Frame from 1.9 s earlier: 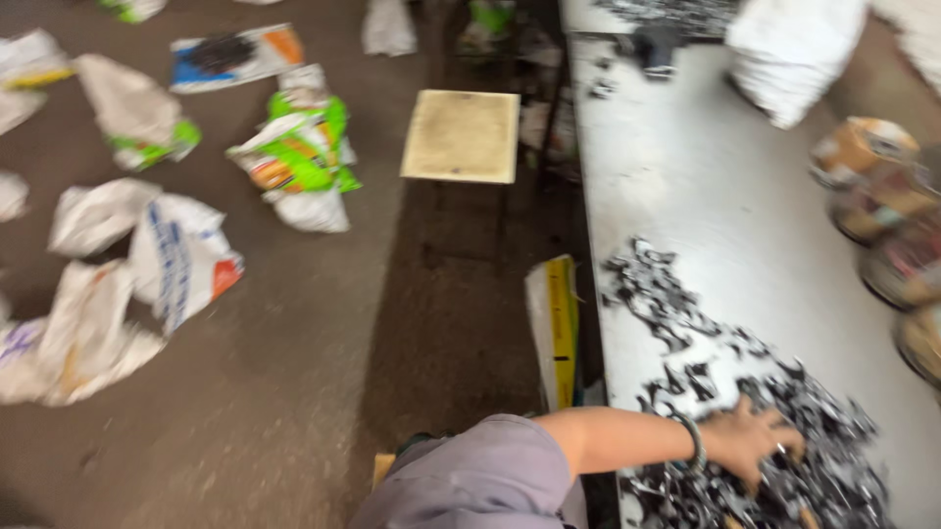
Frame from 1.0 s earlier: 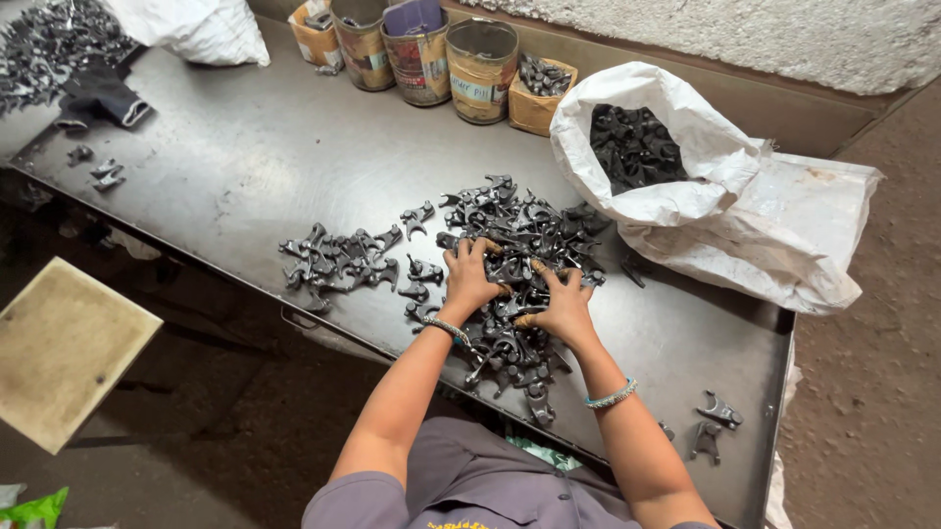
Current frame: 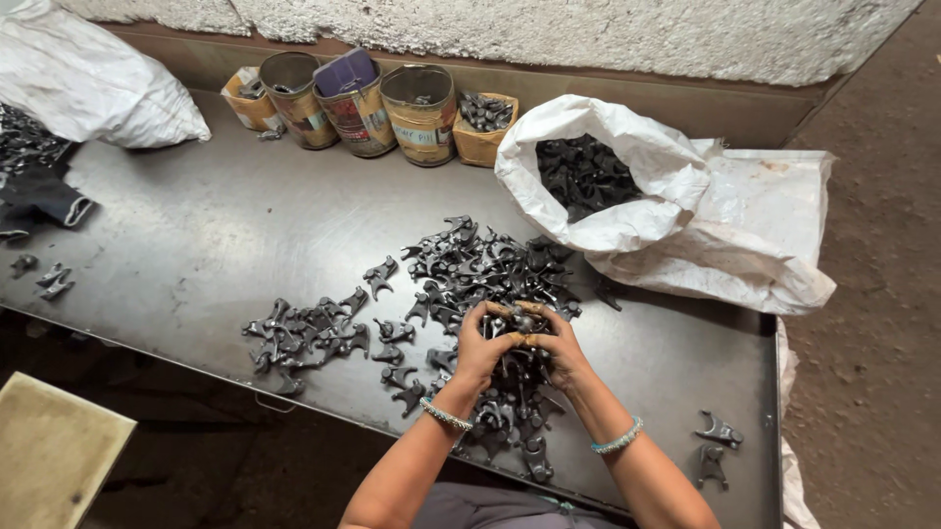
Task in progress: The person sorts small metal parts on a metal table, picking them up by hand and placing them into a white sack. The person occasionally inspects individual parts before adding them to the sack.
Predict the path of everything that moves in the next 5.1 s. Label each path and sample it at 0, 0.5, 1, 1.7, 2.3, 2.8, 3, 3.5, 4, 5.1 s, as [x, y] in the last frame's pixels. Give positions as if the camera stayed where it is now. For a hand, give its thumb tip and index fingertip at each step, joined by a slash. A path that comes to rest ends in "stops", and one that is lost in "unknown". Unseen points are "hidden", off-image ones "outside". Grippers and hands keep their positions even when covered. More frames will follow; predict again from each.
handful of metal forks: [513, 325] [611, 241] hidden hidden hidden hidden hidden hidden hidden hidden
handful of metal forks: hidden hidden hidden [507, 419] [510, 391] [508, 434] [511, 431] [523, 425] [598, 255] hidden
left hand: [516, 337]/[502, 317] [616, 233]/[602, 203] [546, 273]/[536, 245] [455, 456]/[436, 361] [481, 423]/[461, 350] [483, 482]/[457, 376] [493, 469]/[463, 382] [523, 446]/[510, 390] [558, 291]/[543, 247] [510, 430]/[492, 362]
right hand: [526, 341]/[519, 307] [628, 237]/[628, 203] [609, 264]/[606, 236] [535, 482]/[551, 387] [534, 435]/[539, 367] [524, 482]/[520, 387] [521, 464]/[521, 402] [523, 453]/[523, 400] [611, 309]/[640, 254] [550, 466]/[548, 375]

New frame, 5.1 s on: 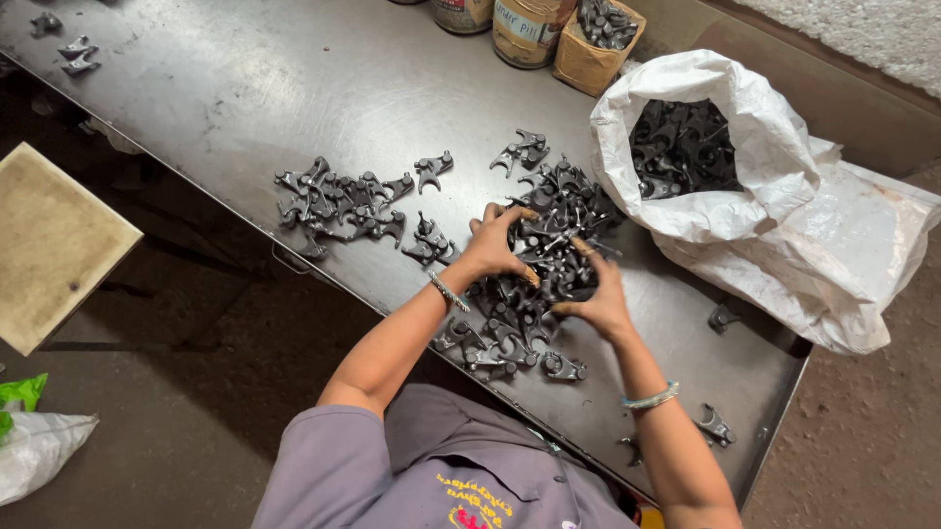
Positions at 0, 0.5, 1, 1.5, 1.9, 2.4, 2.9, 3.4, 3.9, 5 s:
handful of metal forks: [550, 264] [566, 262] [695, 139] hidden hidden hidden hidden hidden hidden hidden
small metal fork part: [722, 316] [722, 316] [722, 316] [722, 316] [707, 319] [637, 338] [588, 371] [569, 348] [576, 364] [544, 372]
left hand: [529, 275]/[532, 216] [558, 279]/[565, 229] [677, 179]/[700, 137] [802, 486]/[845, 425] [778, 503]/[833, 480] [725, 454]/[834, 467] [460, 363]/[460, 291] [477, 351]/[478, 283] [479, 307]/[480, 251] [525, 378]/[514, 369]
right hand: [554, 312]/[579, 241] [558, 297]/[579, 241] [677, 180]/[723, 134] [735, 315]/[760, 311] [677, 318]/[724, 302] [621, 340]/[632, 331] [565, 372]/[593, 345] [553, 362]/[582, 331] [599, 364]/[580, 353] [565, 365]/[548, 356]

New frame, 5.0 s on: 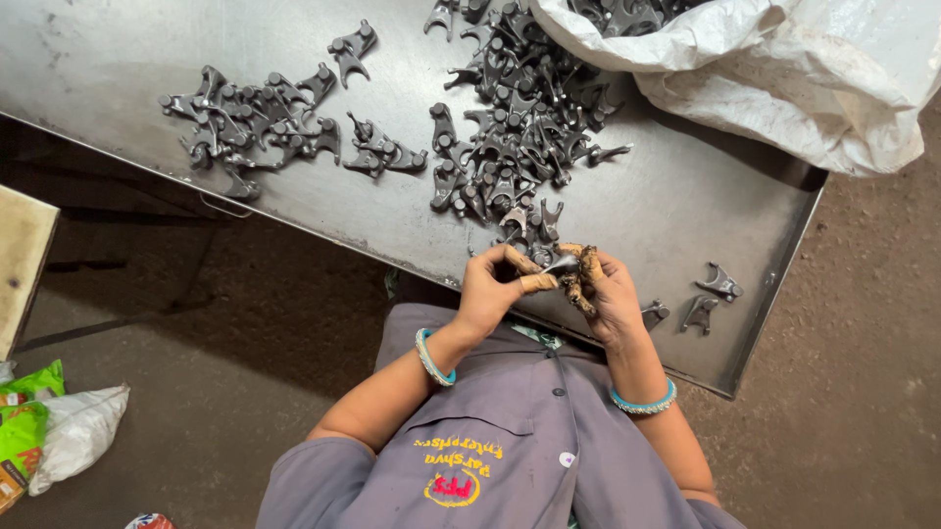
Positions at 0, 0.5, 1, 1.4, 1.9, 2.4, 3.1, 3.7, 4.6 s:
small metal fork part: [563, 266] [548, 261] [546, 261] [541, 254] [479, 252] [471, 249] hidden hidden hidden
left hand: [546, 281]/[532, 274] [523, 264]/[518, 259] [520, 260]/[517, 259] [530, 278]/[515, 271] [515, 259]/[499, 224] [454, 245]/[461, 221] [492, 240]/[480, 227] [528, 269]/[526, 254] [533, 290]/[526, 281]
right hand: [588, 257]/[566, 249] [589, 255]/[568, 250] [584, 260]/[564, 247] [557, 275]/[562, 240] [570, 268]/[578, 239] [553, 278]/[568, 249] [557, 280]/[568, 260] [561, 265]/[568, 243] [582, 254]/[575, 248]

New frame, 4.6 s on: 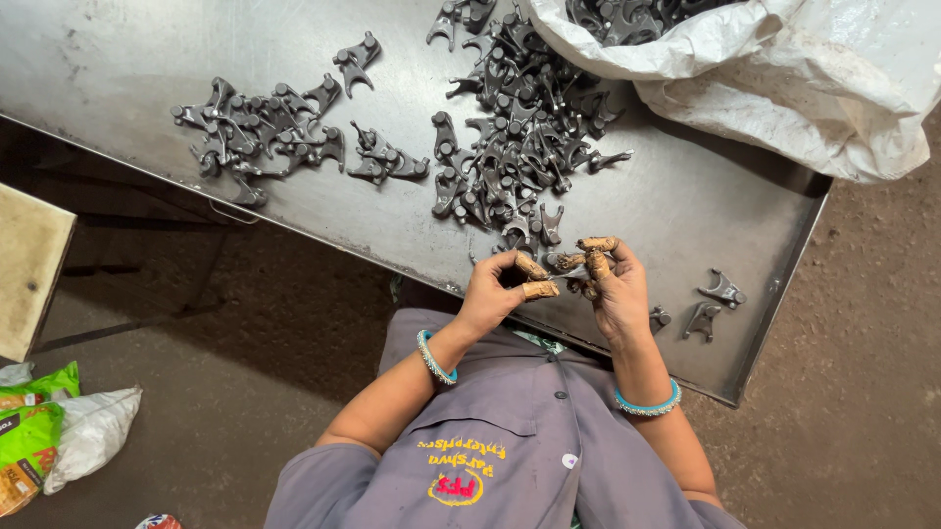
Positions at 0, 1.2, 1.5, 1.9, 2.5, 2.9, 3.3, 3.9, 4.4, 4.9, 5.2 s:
small metal fork part: [565, 270] [459, 230] [474, 244] hidden hidden hidden hidden hidden hidden hidden hidden
small metal fork part: hidden [549, 241] [552, 246] [544, 245] [553, 263] [554, 266] [555, 268] [551, 267] [543, 259] [486, 254] hidden
left hand: [546, 287]/[540, 278] [448, 210]/[451, 205] [462, 221]/[468, 214] [511, 253]/[521, 252] [539, 278]/[534, 273] [536, 278]/[533, 274] [533, 276]/[532, 271] [544, 287]/[531, 275] [536, 275]/[520, 262] [493, 245]/[489, 241] [496, 244]/[498, 235]
right hand: [596, 251]/[589, 245] [540, 264]/[548, 225] [544, 261]/[550, 226] [558, 253]/[564, 234] [573, 262]/[575, 246] [575, 263]/[573, 249] [574, 263]/[574, 250] [570, 269]/[573, 251] [570, 265]/[577, 240] [547, 248]/[564, 220] [562, 235]/[575, 216]

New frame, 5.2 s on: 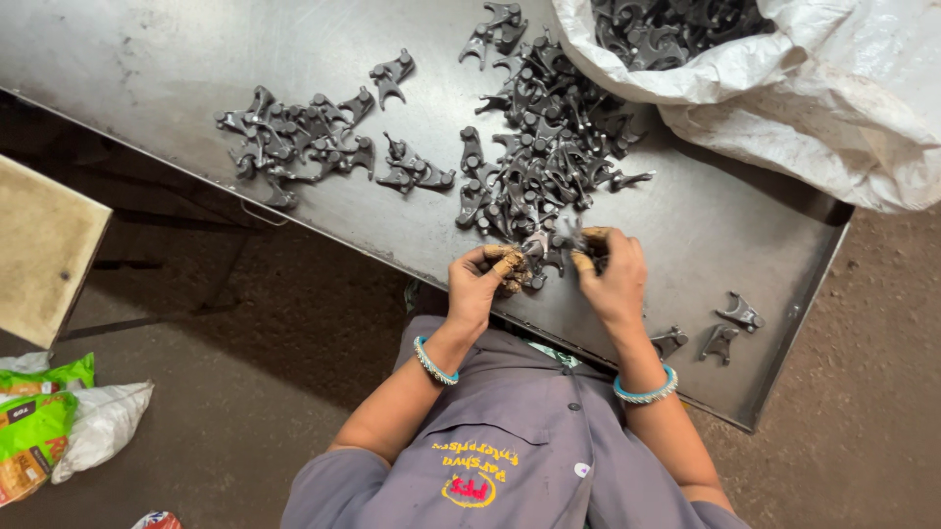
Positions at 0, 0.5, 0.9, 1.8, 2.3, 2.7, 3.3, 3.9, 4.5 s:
small metal fork part: [576, 242] [571, 254] [543, 275] [554, 280] [541, 278] [497, 250] hidden hidden hidden
small metal fork part: hidden hidden hidden hidden [575, 255] [558, 260] [582, 273] [574, 282] [572, 289]
left hand: [512, 259]/[513, 251] [498, 250]/[504, 246] [522, 262]/[525, 262] [534, 273]/[536, 271] [527, 267]/[524, 264] [482, 245]/[475, 235] [528, 254]/[533, 254] [548, 276]/[555, 282] [556, 292]/[549, 289]
right hand: [577, 254]/[591, 236] [581, 266]/[590, 241] [565, 277]/[564, 257] [579, 276]/[576, 268] [592, 273]/[590, 257] [568, 285]/[565, 255] [616, 277]/[613, 255] [591, 279]/[589, 267] [585, 294]/[585, 271]

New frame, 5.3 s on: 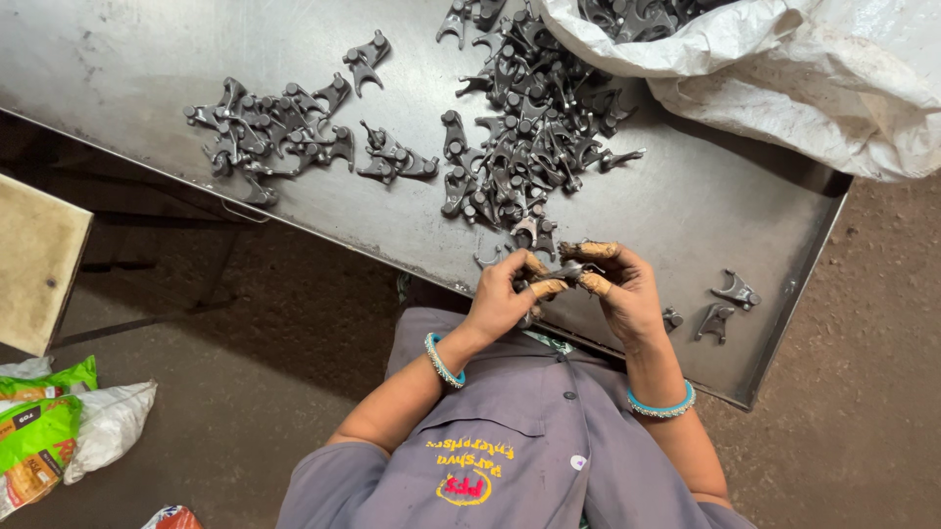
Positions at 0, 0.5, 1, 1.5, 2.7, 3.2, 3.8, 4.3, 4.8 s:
small metal fork part: [566, 272] [589, 252] [593, 261] [592, 261] [586, 267] hidden hidden hidden hidden
left hand: [554, 285]/[544, 275] [488, 240]/[483, 243] [501, 250]/[494, 252] [502, 252]/[495, 254] [490, 244]/[489, 247] [465, 202]/[449, 198] [471, 221]/[456, 213] [495, 201]/[475, 211] [454, 183]/[418, 174]
right hand: [582, 278]/[584, 250] [576, 271]/[596, 234] [581, 266]/[619, 231] [587, 270]/[607, 237] [588, 270]/[592, 243] [518, 186]/[527, 153] [525, 234]/[557, 152] [532, 304]/[538, 242] [539, 268]/[548, 207]

